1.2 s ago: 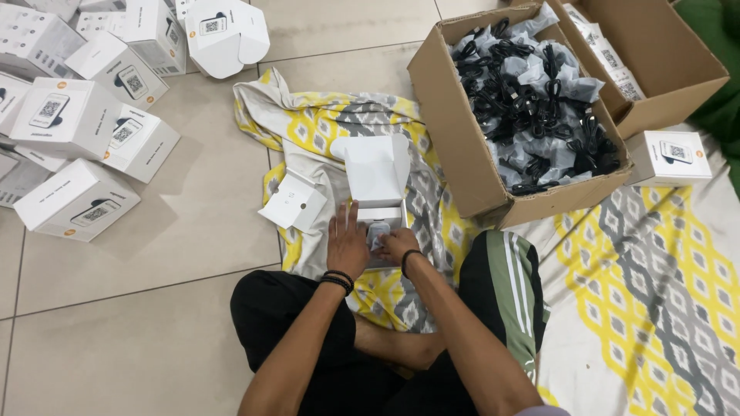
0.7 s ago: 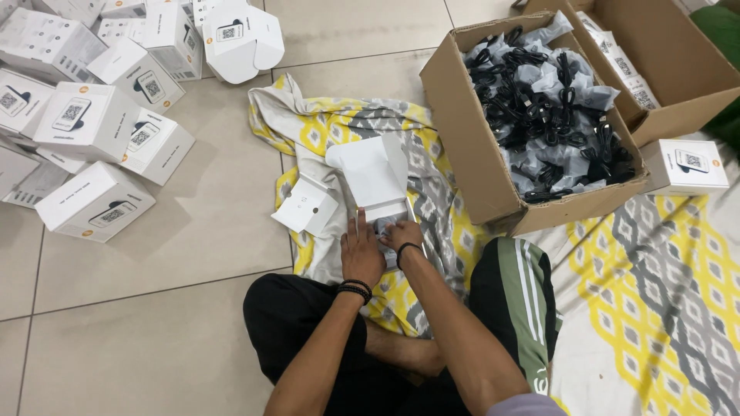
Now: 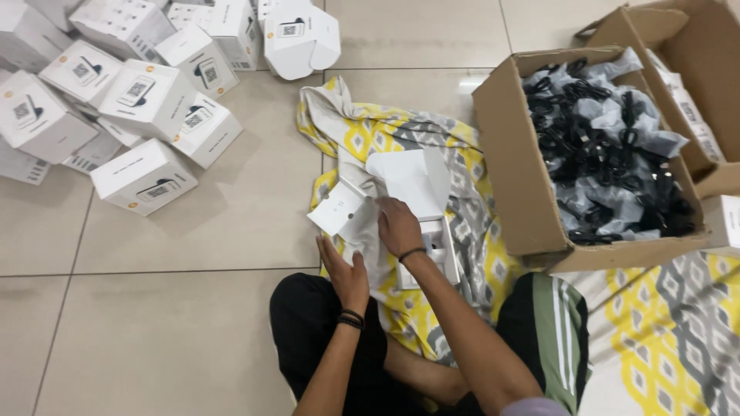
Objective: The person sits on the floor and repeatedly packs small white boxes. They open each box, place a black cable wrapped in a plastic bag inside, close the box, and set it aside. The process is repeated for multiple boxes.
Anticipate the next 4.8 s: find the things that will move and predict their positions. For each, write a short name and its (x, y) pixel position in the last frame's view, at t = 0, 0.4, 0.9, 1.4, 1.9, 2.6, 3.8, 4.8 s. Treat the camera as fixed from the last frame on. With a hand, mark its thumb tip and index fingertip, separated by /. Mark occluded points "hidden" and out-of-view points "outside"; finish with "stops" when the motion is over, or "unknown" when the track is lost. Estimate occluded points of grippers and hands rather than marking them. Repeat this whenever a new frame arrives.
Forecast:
white cardboard insert: (343, 213) (377, 213) (427, 243) (425, 240) (429, 234) (429, 235) hidden hidden
left hand: (355, 253)/(323, 236) (370, 252)/(349, 225) (410, 270)/(402, 249) (429, 265)/(435, 238) (451, 253)/(453, 222) (424, 221)/(424, 201) (394, 228)/(407, 223) (400, 254)/(398, 233)
right hand: (382, 214)/(380, 199) (401, 225)/(411, 202) (452, 256)/(458, 239) (447, 263)/(457, 238) (449, 275)/(460, 234) (443, 238)/(456, 219) (475, 232)/(457, 221) (479, 255)/(466, 242)

